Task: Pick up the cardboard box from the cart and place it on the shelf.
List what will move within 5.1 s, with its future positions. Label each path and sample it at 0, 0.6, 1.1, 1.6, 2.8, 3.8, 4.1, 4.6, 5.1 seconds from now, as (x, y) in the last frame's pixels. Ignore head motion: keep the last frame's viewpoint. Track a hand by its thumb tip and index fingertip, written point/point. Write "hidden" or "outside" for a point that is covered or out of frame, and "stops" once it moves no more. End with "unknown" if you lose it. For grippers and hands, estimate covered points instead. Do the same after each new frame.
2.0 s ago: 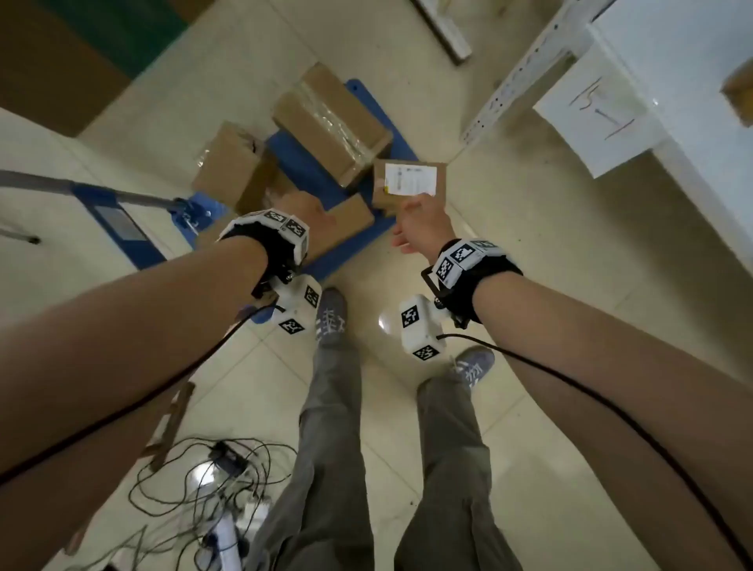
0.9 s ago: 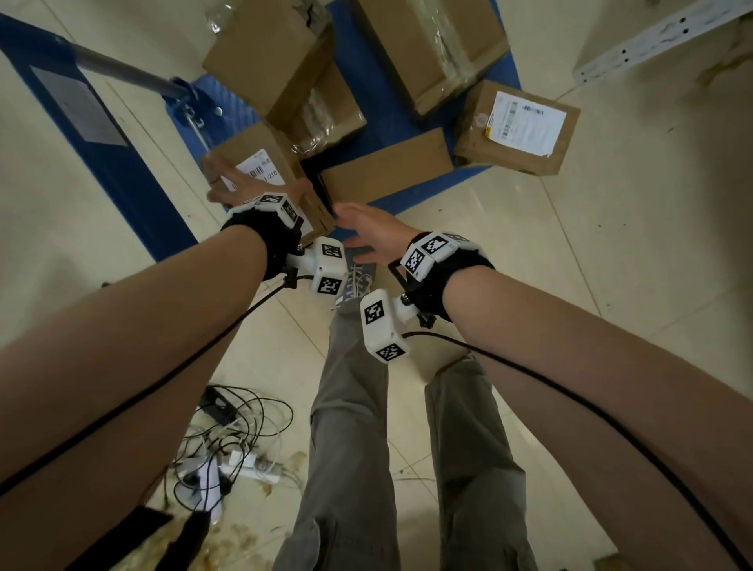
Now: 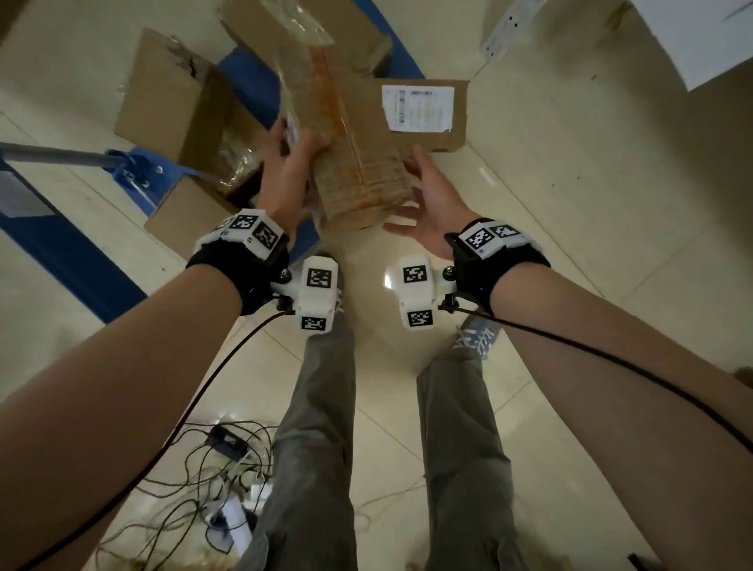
cardboard box with orange tape: (342, 139) (550, 206) outside hidden hidden hidden hidden hidden hidden
left hand: (328, 134)/(294, 125) (471, 185)/(478, 194) outside unknown
right hand: (413, 147)/(387, 166) (553, 223)/(512, 230) outside unknown

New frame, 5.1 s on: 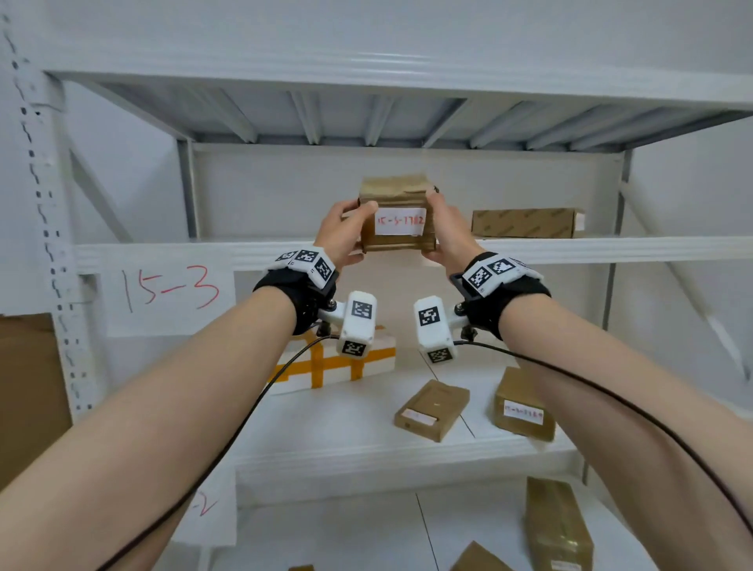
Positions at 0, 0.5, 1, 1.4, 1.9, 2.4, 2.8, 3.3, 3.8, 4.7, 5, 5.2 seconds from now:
left hand: (375, 202)/(366, 204) (360, 226)/(356, 216) (356, 217)/(345, 212) (298, 299)/(300, 320) outside outside outside outside outside outside outside outside
right hand: (424, 192)/(417, 214) (414, 221)/(422, 221) (416, 217)/(429, 217) (323, 318)/(332, 317) outside outside outside outside outside outside outside outside

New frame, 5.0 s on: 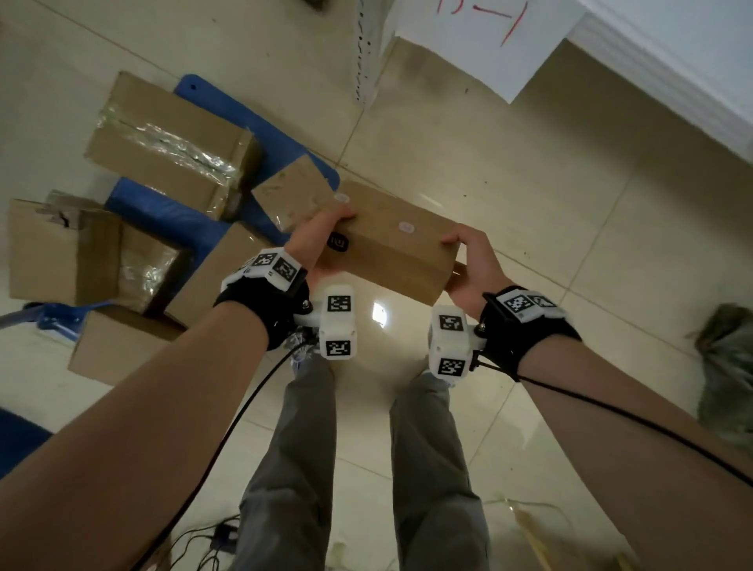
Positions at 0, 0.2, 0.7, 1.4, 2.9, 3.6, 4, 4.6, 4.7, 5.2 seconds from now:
cardboard box with Mi logo: (391, 241) (431, 262) (499, 276) (506, 275) hidden outside outside outside outside outside
left hand: (360, 208)/(344, 215) (412, 235)/(391, 230) (481, 312)/(491, 252) (438, 302)/(449, 257) unknown
right hand: (438, 244)/(435, 235) (476, 281)/(477, 274) (525, 251)/(511, 263) (585, 267)/(547, 271) unknown

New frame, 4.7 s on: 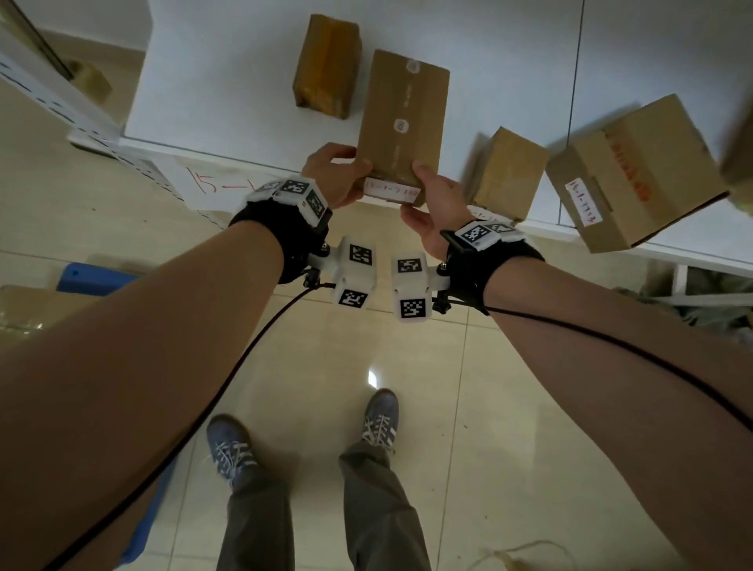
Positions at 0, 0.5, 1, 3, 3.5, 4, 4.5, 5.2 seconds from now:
cardboard box with Mi logo: (402, 127) (403, 111) (399, 118) stops
long cardboard box with shipping label: (112, 448) (112, 448) (112, 448) (112, 448) (39, 447) (17, 455) (90, 422) (231, 412)
left hand: (370, 160)/(359, 155) (375, 179)/(359, 157) (349, 216)/(348, 205) (86, 480)/(82, 459) (78, 469)/(69, 444) (41, 445)/(59, 457) (96, 394)/(96, 413) (266, 403)/(241, 370)
right hand: (408, 167)/(418, 183) (415, 182)/(419, 180) (396, 221)/(392, 223) (112, 407)/(134, 382) (104, 389)/(132, 386) (104, 403)/(141, 388) (176, 407)/(210, 388) (307, 378)/(315, 378)

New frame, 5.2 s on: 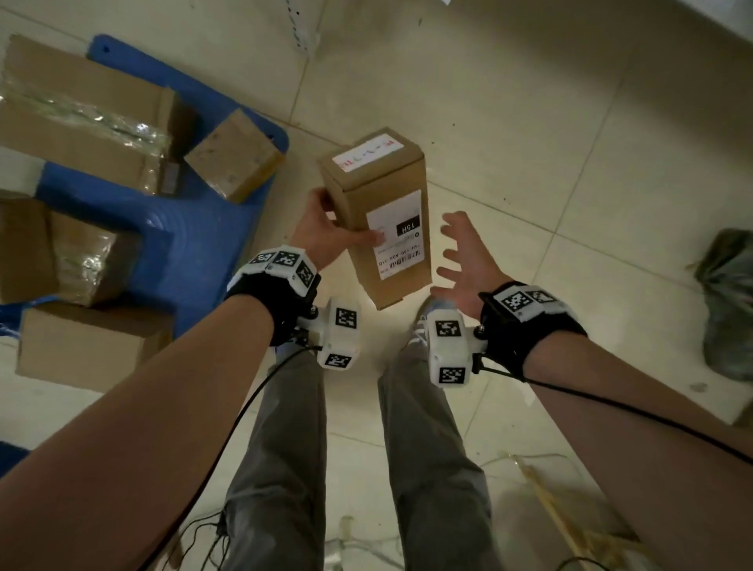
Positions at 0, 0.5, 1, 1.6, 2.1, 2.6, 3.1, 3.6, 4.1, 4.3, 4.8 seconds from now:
long cardboard box with shipping label: (379, 217) (428, 230) (446, 252) (443, 253) (465, 250) outside hidden hidden hidden hidden hidden
left hand: (390, 235)/(344, 197) (400, 272)/(394, 204) (397, 235)/(411, 227) (428, 225)/(434, 256) (458, 207)/(446, 246) outside unknown
right hand: (439, 218)/(435, 228) (475, 193)/(442, 229) (494, 212)/(466, 220) (461, 212)/(459, 236) (493, 224)/(486, 236) outside unknown

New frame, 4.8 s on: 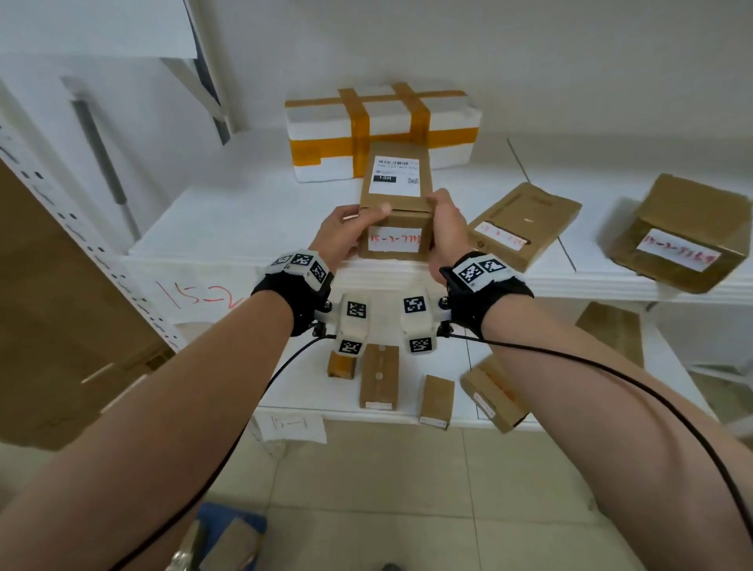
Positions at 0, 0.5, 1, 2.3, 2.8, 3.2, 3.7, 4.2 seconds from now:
left hand: (391, 204)/(370, 212) (353, 252)/(346, 267) (218, 385)/(217, 410) outside unknown
right hand: (426, 191)/(408, 203) (409, 225)/(413, 244) (238, 341)/(237, 369) outside outside outside outside outside

